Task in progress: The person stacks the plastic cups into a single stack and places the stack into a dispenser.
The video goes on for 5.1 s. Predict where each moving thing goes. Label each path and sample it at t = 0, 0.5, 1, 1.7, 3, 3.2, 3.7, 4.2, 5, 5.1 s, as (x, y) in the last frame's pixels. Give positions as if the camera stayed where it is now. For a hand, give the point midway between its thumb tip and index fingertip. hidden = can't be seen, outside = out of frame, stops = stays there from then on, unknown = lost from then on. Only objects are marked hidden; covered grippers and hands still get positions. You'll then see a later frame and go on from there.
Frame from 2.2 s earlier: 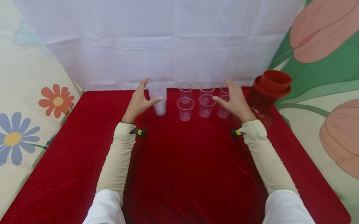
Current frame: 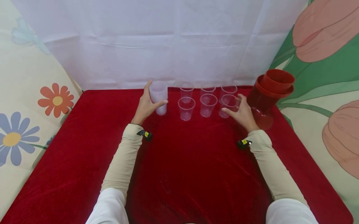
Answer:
clear plastic cup: (227, 106) (227, 106) (228, 104) (230, 97) (229, 90) (229, 89) (228, 88) (227, 86) (224, 83) (224, 84)
right hand: (234, 101) (233, 102) (233, 99) (236, 92) (235, 85) (235, 84) (234, 83) (233, 82) (230, 80) (230, 79)

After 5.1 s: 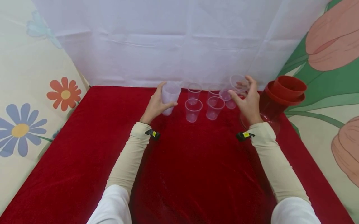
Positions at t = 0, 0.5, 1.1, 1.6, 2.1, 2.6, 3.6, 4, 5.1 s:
clear plastic cup: (234, 87) (232, 85) (229, 84) (225, 82) (222, 82) (220, 81) (214, 80) (212, 80) (207, 79)
right hand: (240, 83) (238, 81) (236, 79) (231, 79) (228, 78) (226, 77) (220, 76) (218, 76) (212, 75)

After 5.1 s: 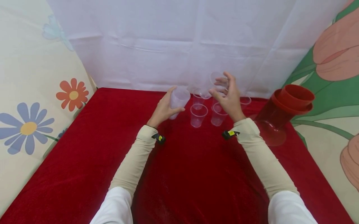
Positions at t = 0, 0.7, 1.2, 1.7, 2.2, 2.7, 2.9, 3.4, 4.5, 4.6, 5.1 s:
clear plastic cup: (214, 85) (209, 85) (205, 84) (202, 84) (199, 84) (195, 84) (194, 84) (191, 85) (186, 90) (186, 91) (184, 93)
right hand: (219, 80) (214, 81) (211, 81) (208, 81) (205, 80) (201, 80) (201, 80) (197, 82) (193, 87) (192, 87) (191, 89)

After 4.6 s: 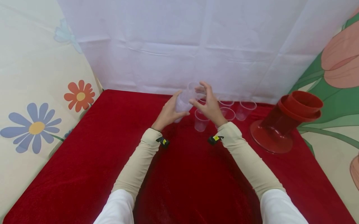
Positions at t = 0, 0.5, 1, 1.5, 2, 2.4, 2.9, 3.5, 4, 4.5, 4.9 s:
clear plastic cup: (191, 95) (189, 96) (189, 98) (188, 99) (187, 100) stops
right hand: (197, 91) (196, 93) (195, 95) (194, 95) (193, 97) (192, 98) (192, 99) (195, 99) (198, 100) (200, 99) (201, 98)

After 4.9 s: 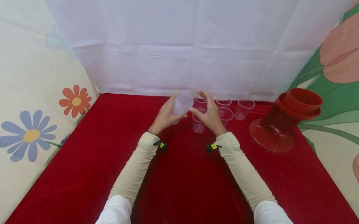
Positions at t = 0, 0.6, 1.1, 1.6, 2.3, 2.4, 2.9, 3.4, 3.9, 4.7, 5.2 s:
right hand: (197, 99) (202, 98) (209, 97) (211, 96) (218, 98) (218, 98) (223, 100) (228, 102) (229, 104) (229, 108) (229, 111)

